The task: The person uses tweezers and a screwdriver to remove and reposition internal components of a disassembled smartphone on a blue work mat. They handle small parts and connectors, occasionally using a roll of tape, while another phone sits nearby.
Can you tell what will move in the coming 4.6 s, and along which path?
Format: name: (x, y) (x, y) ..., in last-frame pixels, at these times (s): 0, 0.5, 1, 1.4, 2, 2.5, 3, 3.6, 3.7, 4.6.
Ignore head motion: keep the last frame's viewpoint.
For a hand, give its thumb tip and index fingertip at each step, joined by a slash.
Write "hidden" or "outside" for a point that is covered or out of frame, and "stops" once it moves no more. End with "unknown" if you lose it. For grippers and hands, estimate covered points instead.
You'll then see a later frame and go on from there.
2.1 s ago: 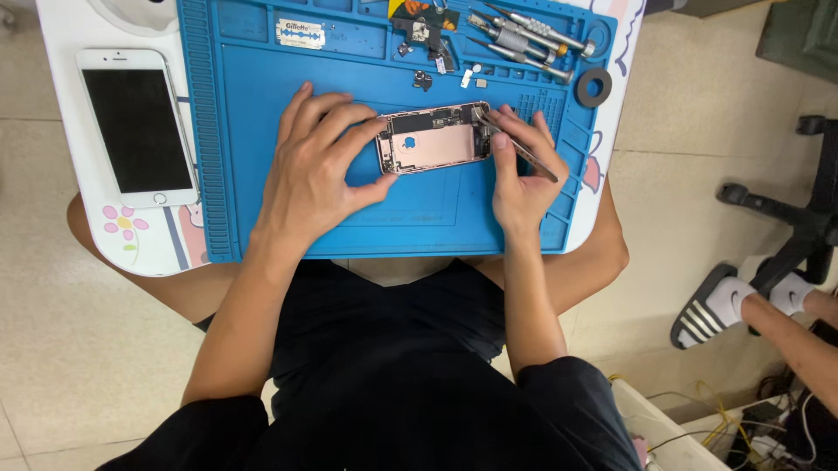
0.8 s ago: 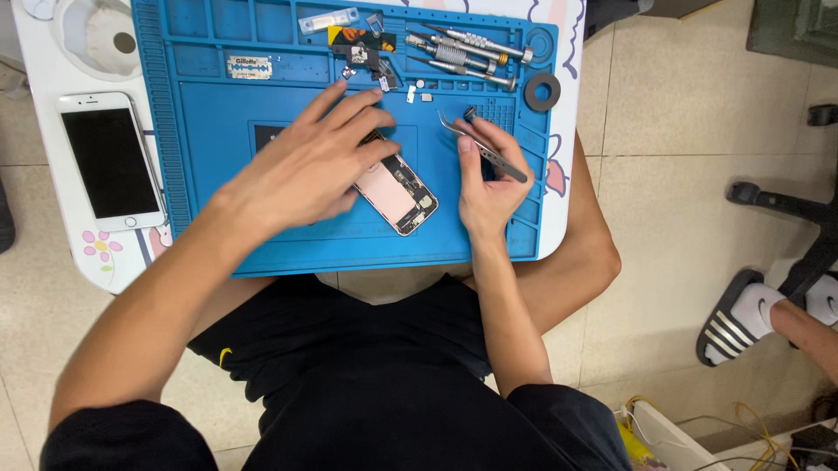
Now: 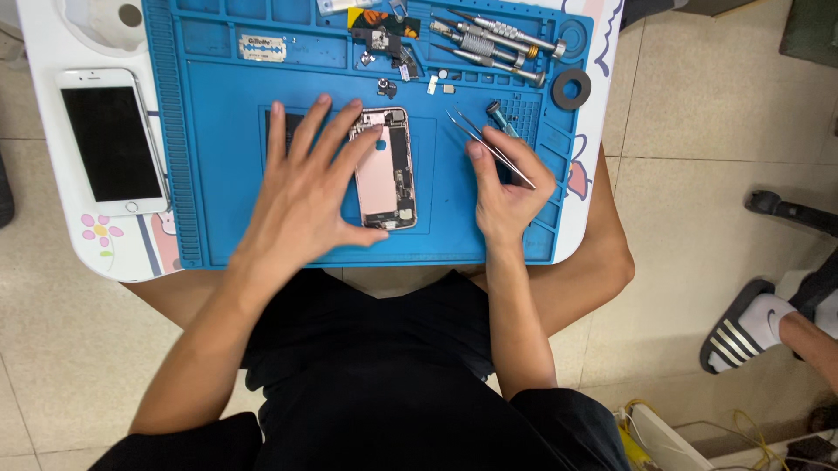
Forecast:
curved metal tweezers: (494, 149) (459, 212) (453, 218) (454, 221) (453, 224) (454, 223) (463, 218) (336, 51) (340, 55) (359, 68)
left hand: (384, 243)/(376, 129) (376, 233)/(379, 137) (375, 231)/(379, 142) (375, 230)/(379, 143) (375, 230)/(378, 142) (375, 229)/(377, 142) (374, 232)/(380, 142) (374, 234)/(374, 147) stops
right hand: (474, 142)/(485, 129) (438, 208)/(442, 198) (429, 216)/(431, 211) (430, 216)/(432, 212) (430, 217)/(431, 217) (432, 219)/(434, 217) (443, 214)/(445, 212) (319, 51)/(313, 46) (325, 54)/(318, 48) (338, 71)/(334, 58)

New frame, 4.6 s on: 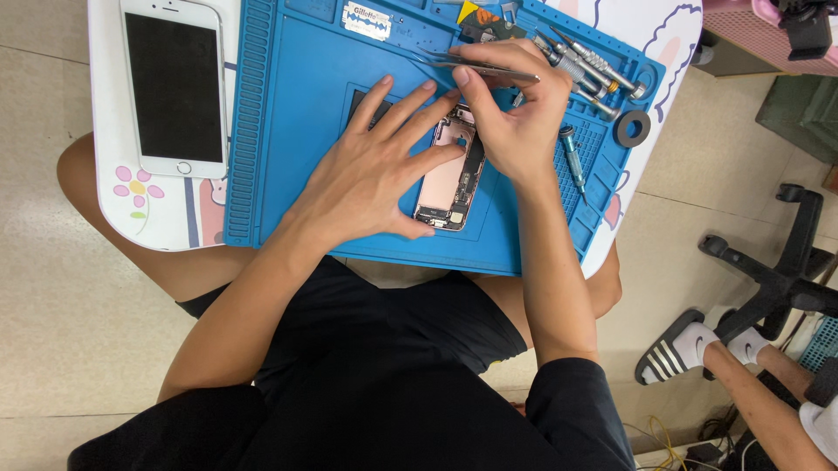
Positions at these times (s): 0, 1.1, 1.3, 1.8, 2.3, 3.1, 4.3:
curved metal tweezers: (482, 69) (506, 247) (502, 251) (500, 254) (499, 254) (557, 170) (464, 69)
right hand: (460, 66)/(458, 52) (490, 233)/(493, 234) (485, 238)/(488, 235) (483, 237)/(486, 236) (482, 238)/(485, 237) (539, 156)/(540, 153) (451, 62)/(444, 56)

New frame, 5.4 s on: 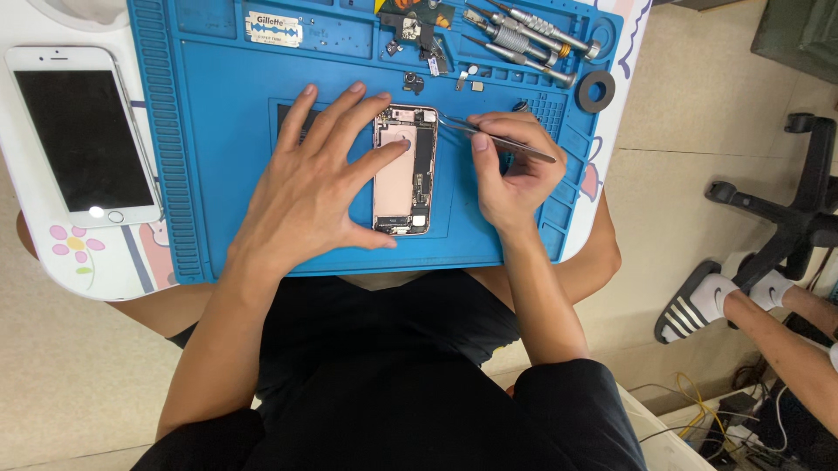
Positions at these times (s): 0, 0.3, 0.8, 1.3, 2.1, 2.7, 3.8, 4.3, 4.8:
opened rose-gold phone chassis: (405, 170) (401, 182) (402, 192) (402, 191) (403, 193) (402, 191) (398, 195) stops
curved metal tweezers: (498, 140) (488, 150) (478, 164) (461, 191) (453, 195) (489, 162) (479, 151) (487, 156) (420, 205)
left hand: (393, 249)/(404, 146) (398, 257)/(402, 141) (400, 232)/(399, 136) (404, 231)/(397, 139) (402, 226)/(405, 145) (399, 219)/(400, 144) (394, 206)/(401, 138) (396, 211)/(387, 131) (392, 172)/(381, 141)
right hand: (479, 131)/(480, 129) (469, 139)/(473, 140) (455, 153)/(457, 153) (445, 165)/(443, 171) (444, 173)/(437, 181) (469, 154)/(470, 152) (458, 143)/(452, 127) (458, 143)/(457, 140) (401, 181)/(412, 188)

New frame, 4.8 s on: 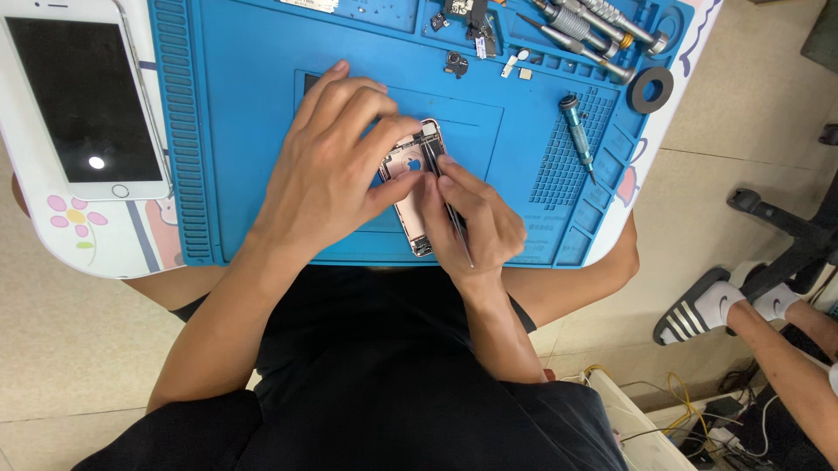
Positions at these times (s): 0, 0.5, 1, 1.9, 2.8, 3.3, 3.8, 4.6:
left hand: (419, 163)/(412, 129) (420, 155)/(410, 136) (418, 157)/(407, 136) (416, 152)/(413, 138) stops
right hand: (429, 174)/(442, 184) (429, 174)/(433, 181) (438, 170)/(442, 181) (446, 166)/(448, 180) (446, 165)/(450, 179) (441, 165)/(446, 177) (442, 162)/(450, 176) (433, 165)/(437, 162)

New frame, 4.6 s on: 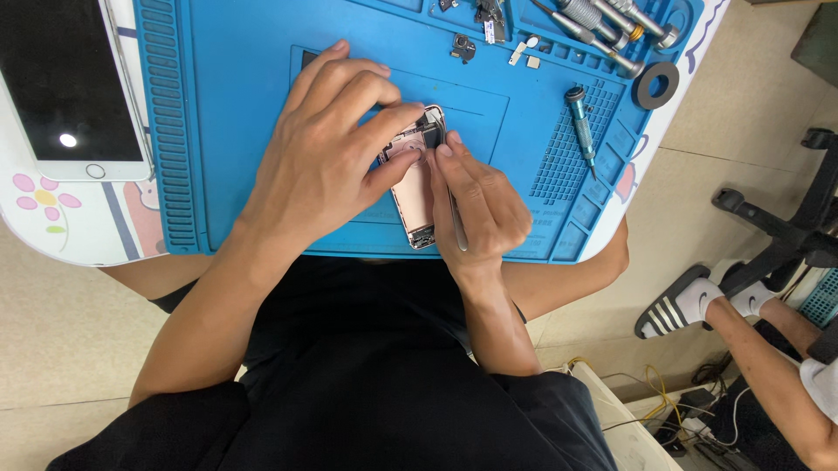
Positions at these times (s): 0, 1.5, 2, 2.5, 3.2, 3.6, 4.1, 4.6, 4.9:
curved metal tweezers: (449, 190) (443, 194) (436, 191) (488, 181) (431, 191) (430, 193) (443, 190) stops
left hand: (413, 137)/(414, 114) (409, 133)/(414, 111) (407, 147)/(442, 101) (406, 141)/(425, 109) (414, 133)/(419, 113) (415, 126)/(419, 119) (408, 113)/(407, 116) (406, 109)/(400, 113) (409, 115)/(404, 114)
right hand: (436, 154)/(441, 151) (438, 166)/(425, 157) (423, 164)/(419, 159) (458, 154)/(472, 154) (419, 162)/(421, 156) (420, 164)/(417, 156) (418, 161)/(431, 160) (416, 163)/(430, 166) (412, 164)/(429, 169)

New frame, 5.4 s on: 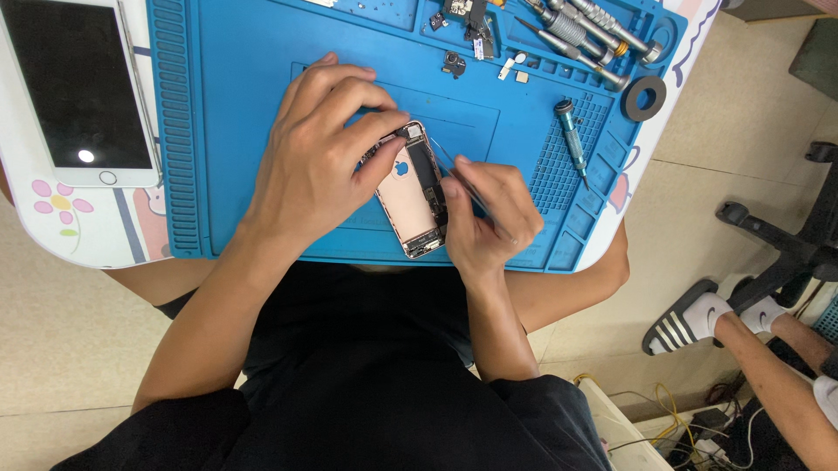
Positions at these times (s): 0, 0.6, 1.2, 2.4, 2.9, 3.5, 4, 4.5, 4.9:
opened rose-gold phone chassis: (406, 190) (405, 189) (406, 189) (427, 170) (433, 165) stops
curved metal tweezers: (463, 183) (478, 180) (484, 180) (516, 134) (531, 120) (524, 121) (531, 125) (497, 165) (553, 136)
left hand: (407, 130)/(403, 119) (413, 147)/(401, 122) (413, 150)/(401, 122) (435, 131)/(446, 88) (436, 111)/(450, 80) (431, 98)/(447, 86) (434, 94)/(444, 86) (436, 94)/(442, 86) (440, 85)/(444, 88)
right hand: (453, 173)/(461, 164) (449, 158)/(457, 153) (455, 153)/(456, 154) (487, 114)/(479, 112) (496, 100)/(495, 104) (485, 107)/(490, 106) (494, 115)/(498, 114) (466, 157)/(474, 148) (519, 121)/(517, 119)

